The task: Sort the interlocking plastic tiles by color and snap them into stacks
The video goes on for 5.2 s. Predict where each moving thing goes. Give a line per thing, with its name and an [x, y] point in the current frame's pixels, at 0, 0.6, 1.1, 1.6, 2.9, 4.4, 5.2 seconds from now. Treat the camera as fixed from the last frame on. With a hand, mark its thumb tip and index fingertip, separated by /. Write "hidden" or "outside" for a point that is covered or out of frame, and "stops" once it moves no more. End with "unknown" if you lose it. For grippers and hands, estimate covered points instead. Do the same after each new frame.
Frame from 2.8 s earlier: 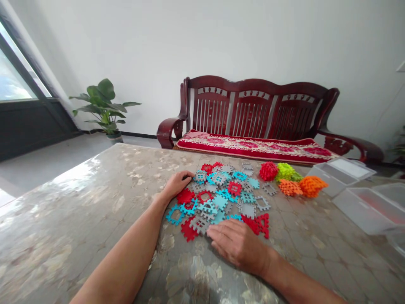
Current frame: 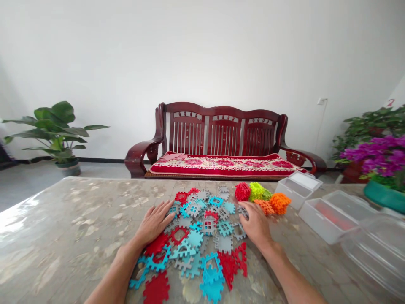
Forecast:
right hand: [242, 214]/[237, 203] [225, 218]/[224, 203] [244, 212]/[248, 198] [246, 213]/[248, 201] [240, 212]/[239, 202] [200, 243]/[202, 243] [199, 248]/[200, 241]

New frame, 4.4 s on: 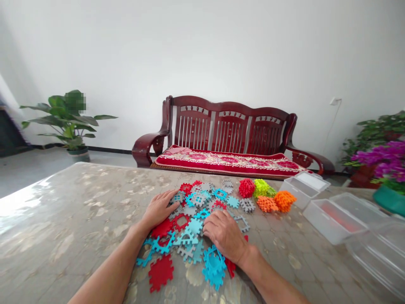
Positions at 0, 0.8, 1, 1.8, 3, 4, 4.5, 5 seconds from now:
gray window tile: hidden hidden hidden hidden [216, 205] [188, 231] stops
right hand: [204, 232]/[205, 232] [202, 236]/[203, 230] [201, 233]/[202, 234] [204, 222]/[205, 225] [223, 207]/[219, 200] [235, 217]/[223, 206] [222, 221]/[223, 203] [222, 213]/[220, 208]

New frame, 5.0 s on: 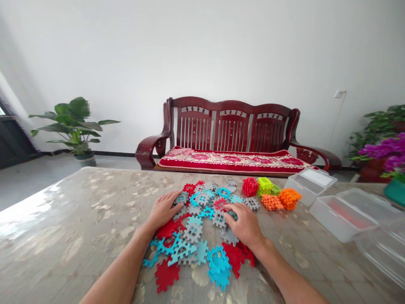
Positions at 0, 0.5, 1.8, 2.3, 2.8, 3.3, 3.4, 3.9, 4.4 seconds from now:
gray window tile: [220, 219] [200, 221] stops
gray window tile: hidden hidden [210, 185] [219, 201] [220, 203] [224, 202] [223, 203] [220, 219] [220, 219]
right hand: [226, 213]/[224, 207] [228, 210]/[224, 208] [217, 180]/[214, 181] [229, 204]/[222, 205] [220, 209]/[221, 196] [229, 204]/[224, 202] [228, 208]/[222, 205] [217, 196]/[213, 193] [212, 201]/[209, 194]

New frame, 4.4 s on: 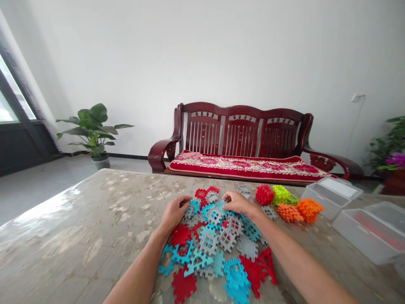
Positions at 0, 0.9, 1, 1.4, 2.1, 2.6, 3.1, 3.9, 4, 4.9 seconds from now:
left hand: [189, 203]/[193, 200] [189, 204]/[193, 201] [189, 204]/[193, 201] [190, 204]/[192, 200] [186, 200]/[187, 195] [182, 193]/[179, 190] [174, 189]/[180, 191] [168, 198]/[171, 192] [166, 200]/[169, 194] [171, 203]/[176, 198]
right hand: [225, 208]/[222, 201] [249, 210]/[240, 200] [244, 210]/[238, 199] [246, 202]/[241, 195] [257, 202]/[250, 199] [254, 208]/[248, 204] [256, 208]/[250, 203] [254, 209]/[248, 205] [249, 209]/[241, 205] [205, 211]/[203, 192]

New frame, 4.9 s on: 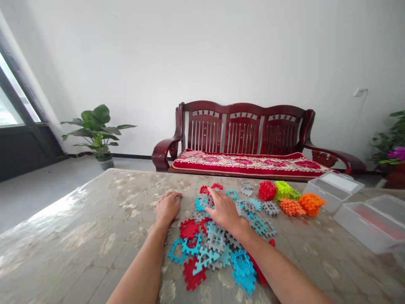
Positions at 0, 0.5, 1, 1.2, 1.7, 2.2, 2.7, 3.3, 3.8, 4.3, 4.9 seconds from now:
solid gray square tile: [233, 209] [233, 209] [233, 209] [233, 209] [233, 209] [235, 209] [255, 209] [280, 225] [280, 223] hidden hidden
left hand: [178, 199]/[181, 195] [177, 199]/[181, 195] [177, 199]/[180, 195] [177, 199]/[180, 195] [177, 198]/[180, 195] [177, 199]/[181, 195] [178, 198]/[180, 195] [178, 198]/[180, 195] [178, 198]/[180, 195] [179, 199]/[181, 195] [184, 209]/[185, 201]
right hand: [211, 206]/[208, 188] [278, 207]/[274, 189] [278, 210]/[271, 194] [270, 211]/[270, 195] [270, 210]/[271, 196] [241, 215]/[240, 199] [260, 219]/[257, 198] [286, 231]/[283, 213] [282, 230]/[276, 222] [274, 233]/[266, 229] [274, 234]/[264, 220]

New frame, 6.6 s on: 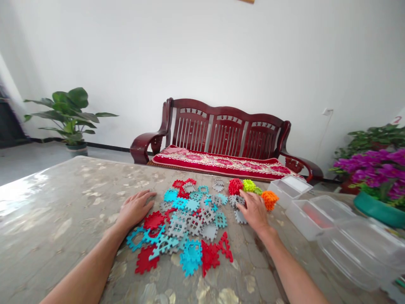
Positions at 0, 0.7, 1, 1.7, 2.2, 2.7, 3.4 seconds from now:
gray lattice tile: hidden hidden [221, 201] [239, 207] [242, 216] [239, 217] [237, 218]
right hand: [240, 202]/[240, 191] [240, 203]/[235, 195] [222, 205]/[219, 192] [241, 213]/[235, 193] [249, 221]/[240, 205] [244, 224]/[239, 209] [244, 224]/[238, 212]

